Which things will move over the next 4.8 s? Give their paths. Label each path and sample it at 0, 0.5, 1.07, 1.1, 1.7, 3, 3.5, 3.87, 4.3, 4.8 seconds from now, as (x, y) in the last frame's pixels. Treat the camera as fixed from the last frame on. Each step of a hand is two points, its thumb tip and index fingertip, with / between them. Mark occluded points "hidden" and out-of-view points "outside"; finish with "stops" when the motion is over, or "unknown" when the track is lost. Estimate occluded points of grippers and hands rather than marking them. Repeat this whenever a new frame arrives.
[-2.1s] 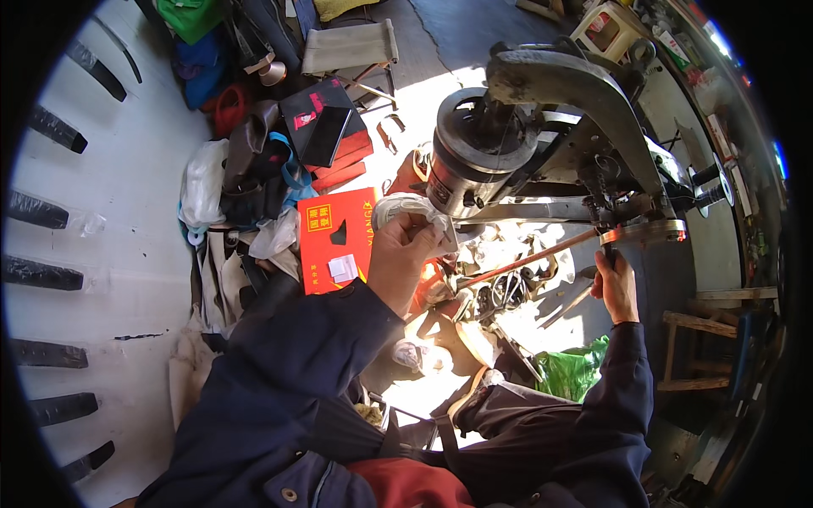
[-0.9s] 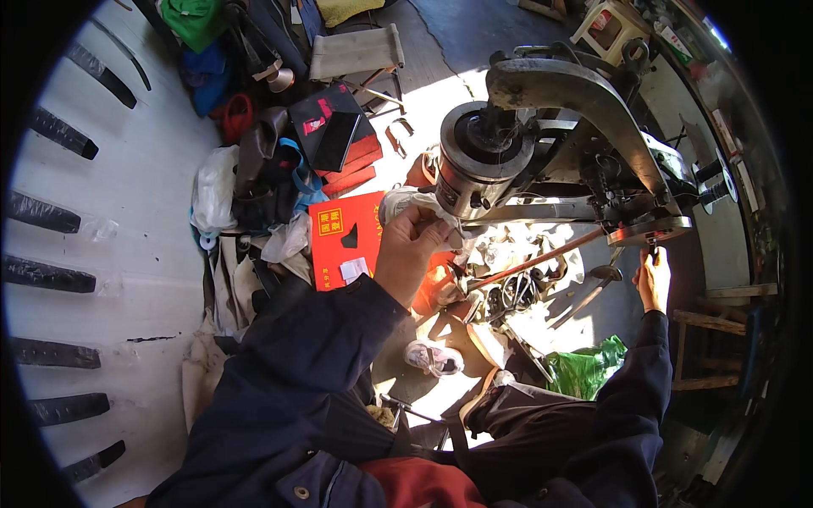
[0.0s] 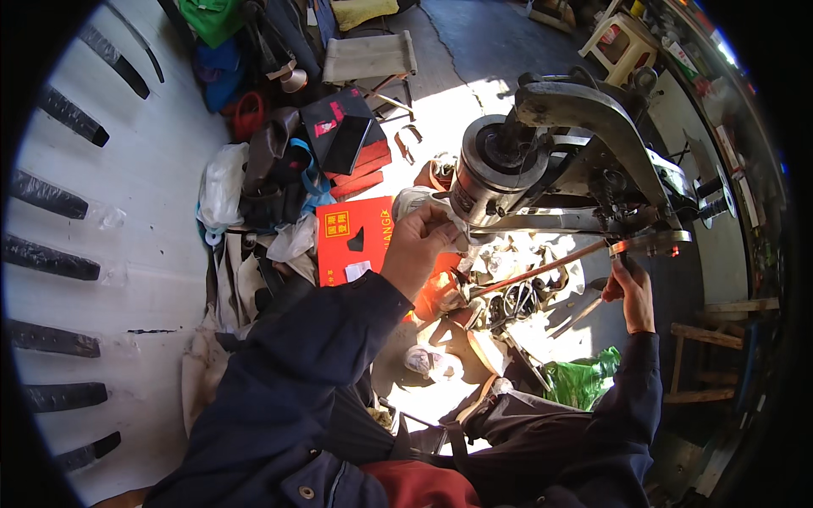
large black scissors: hidden hidden hidden hidden hidden hidden (493, 349) (475, 312) (474, 306) (473, 303)
left hand: (454, 227)/(457, 220) (457, 222)/(459, 220) (461, 228)/(466, 221) (460, 228)/(466, 220) (450, 225)/(453, 225) (431, 235)/(438, 233) (447, 229)/(451, 229) stops
right hand: (620, 262)/(613, 274) (581, 255)/(574, 242) (564, 199)/(567, 185) (558, 198)/(560, 185) (559, 256)/(571, 220) (515, 307)/(521, 313) (484, 340)/(477, 343) (510, 308)/(460, 349) (511, 297)/(459, 340) (512, 296)/(459, 337)

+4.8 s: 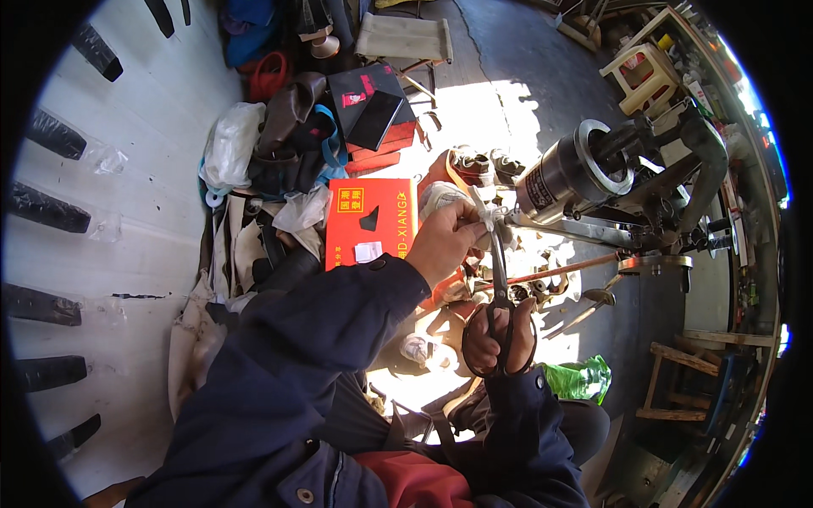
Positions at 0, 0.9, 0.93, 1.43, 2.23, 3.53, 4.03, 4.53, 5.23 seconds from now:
small grey-white sneaker: (455, 206) (457, 198) (458, 198) (455, 195) (458, 200) (454, 212) (459, 216) (468, 251) (464, 275)
large black scissors: (500, 297) (497, 295) (498, 296) (494, 294) (497, 293) (481, 314) (488, 321) (523, 308) (548, 327)
left hand: (482, 224)/(484, 225) (477, 215)/(480, 213) (477, 215)/(480, 213) (474, 219)/(483, 214) (474, 217)/(478, 217) (473, 218)/(473, 217) (464, 219)/(468, 220) (466, 274)/(471, 273) (458, 278)/(465, 279)
right hand: (537, 294)/(484, 329) (525, 300)/(474, 326) (523, 298)/(474, 325) (501, 298)/(472, 323) (490, 300)/(469, 318) (510, 317)/(458, 345) (494, 332)/(462, 348) (485, 302)/(481, 300) (514, 320)/(519, 316)

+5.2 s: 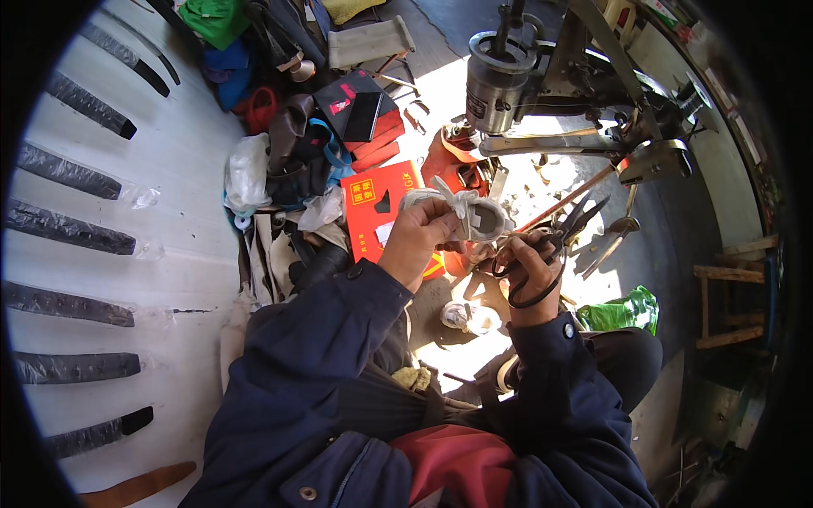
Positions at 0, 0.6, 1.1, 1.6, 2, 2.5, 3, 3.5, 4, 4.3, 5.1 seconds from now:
small grey-white sneaker: (460, 212) (435, 201) (435, 197) (427, 200) (451, 221) (474, 345) (525, 305) (507, 287) (494, 292) (482, 297) (465, 211)
large black scissors: (555, 241) (512, 278) hidden hidden hidden hidden hidden hidden hidden hidden hidden
left hand: (454, 216)/(462, 216) (438, 201)/(446, 201) (431, 201)/(439, 201) (432, 207)/(436, 208) (462, 229)/(467, 233) (501, 293)/(497, 279) (504, 281)/(503, 260) (498, 256)/(498, 244) (493, 251)/(496, 251) (493, 252)/(494, 252) (471, 158)/(475, 164)
right hand: (519, 242)/(524, 238) (508, 285)/(485, 303) (527, 263)/(533, 272) (512, 237)/(506, 237) (475, 240)/(476, 236) (503, 294)/(501, 283) (522, 257)/(520, 261) (517, 236)/(511, 241) (515, 227)/(503, 231) (515, 218)/(511, 222) (563, 186)/(564, 176)

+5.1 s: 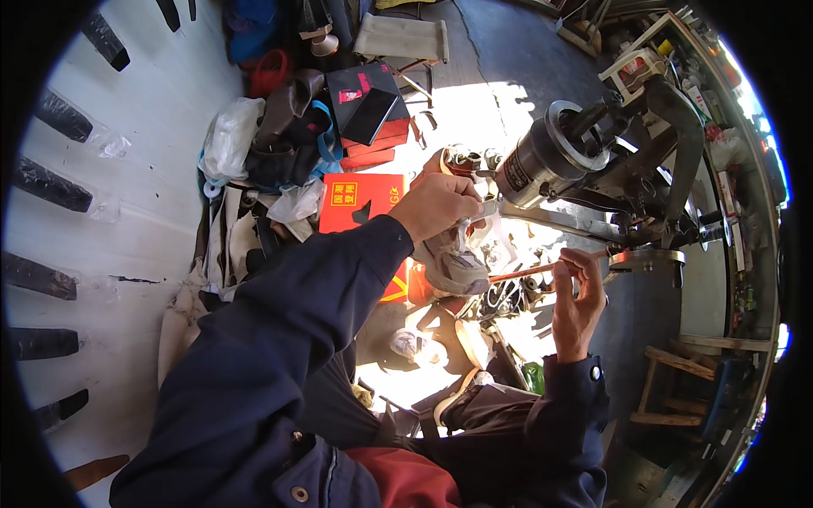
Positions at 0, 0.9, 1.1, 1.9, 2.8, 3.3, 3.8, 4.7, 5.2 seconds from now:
right hand: (559, 266)/(563, 255) (586, 205)/(583, 207) (584, 203)/(579, 204) (637, 256)/(631, 256) (674, 272)/(668, 279) (676, 273)/(668, 279) (676, 271)/(669, 277) (615, 274)/(610, 284) (618, 269)/(610, 282)

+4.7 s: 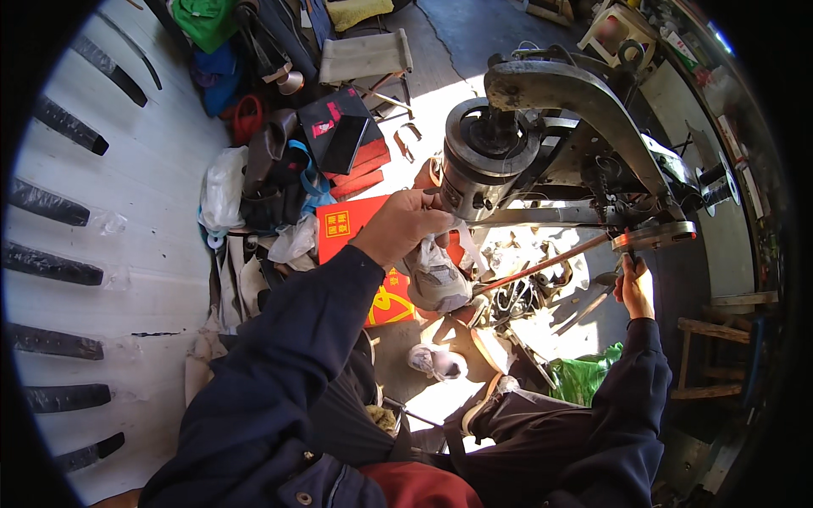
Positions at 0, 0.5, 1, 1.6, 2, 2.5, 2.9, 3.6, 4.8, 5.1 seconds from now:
small grey-white sneaker: (437, 273) (442, 276) (439, 271) (443, 275) (442, 271) (449, 274) (449, 270) (449, 255) (439, 267) (444, 269)
left hand: (450, 221)/(450, 224) (450, 221)/(453, 223) (447, 218)/(450, 223) (450, 221)/(448, 223) (449, 218)/(447, 220) (452, 217)/(453, 224) (451, 216)/(453, 220) (427, 172)/(452, 215) (448, 214)/(455, 222) (449, 214)/(457, 220)
right hand: (627, 254)/(624, 265) (624, 251)/(619, 267) (663, 249)/(660, 259) (642, 247)/(635, 264) (664, 248)/(660, 259) (619, 250)/(614, 266) (680, 243)/(675, 255) (615, 254)/(616, 257) (624, 254)/(622, 268) (680, 238)/(674, 251)

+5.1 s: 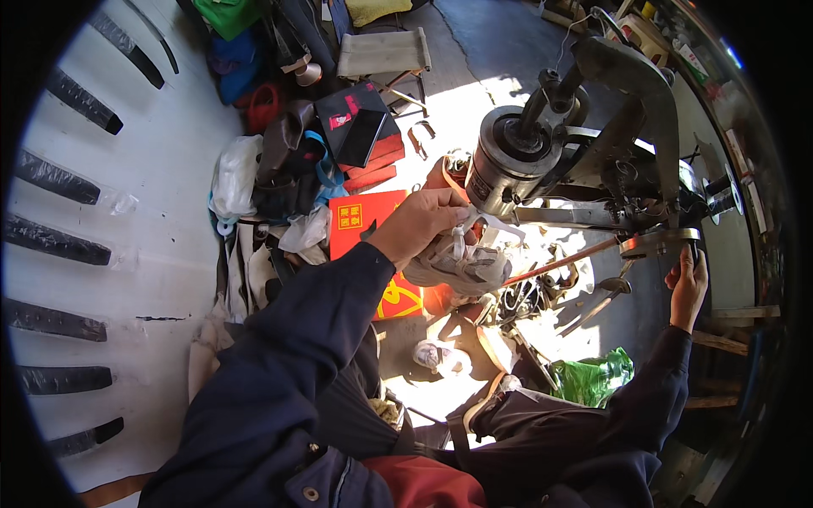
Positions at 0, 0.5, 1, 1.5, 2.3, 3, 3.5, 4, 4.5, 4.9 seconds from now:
small grey-white sneaker: (460, 263) (461, 261) (462, 259) (481, 236) (486, 242) (479, 245) (417, 238) (413, 238) (408, 239) (405, 239)
left hand: (468, 209)/(474, 216) (466, 211)/(471, 217) (471, 211)/(474, 216) (477, 215)/(471, 187) (490, 212)/(478, 187) (486, 260)/(485, 252) (498, 237)/(501, 235) (482, 241)/(481, 235) (472, 227)/(470, 219) (473, 218)/(466, 210)
right hand: (685, 246)/(678, 258) (624, 261)/(622, 270) (624, 258)/(624, 267) (628, 256)/(629, 260) (686, 248)/(679, 257) (502, 241)/(494, 232) (506, 242)/(500, 242) (508, 236)/(503, 245) (535, 241)/(530, 270) (593, 237)/(589, 223)

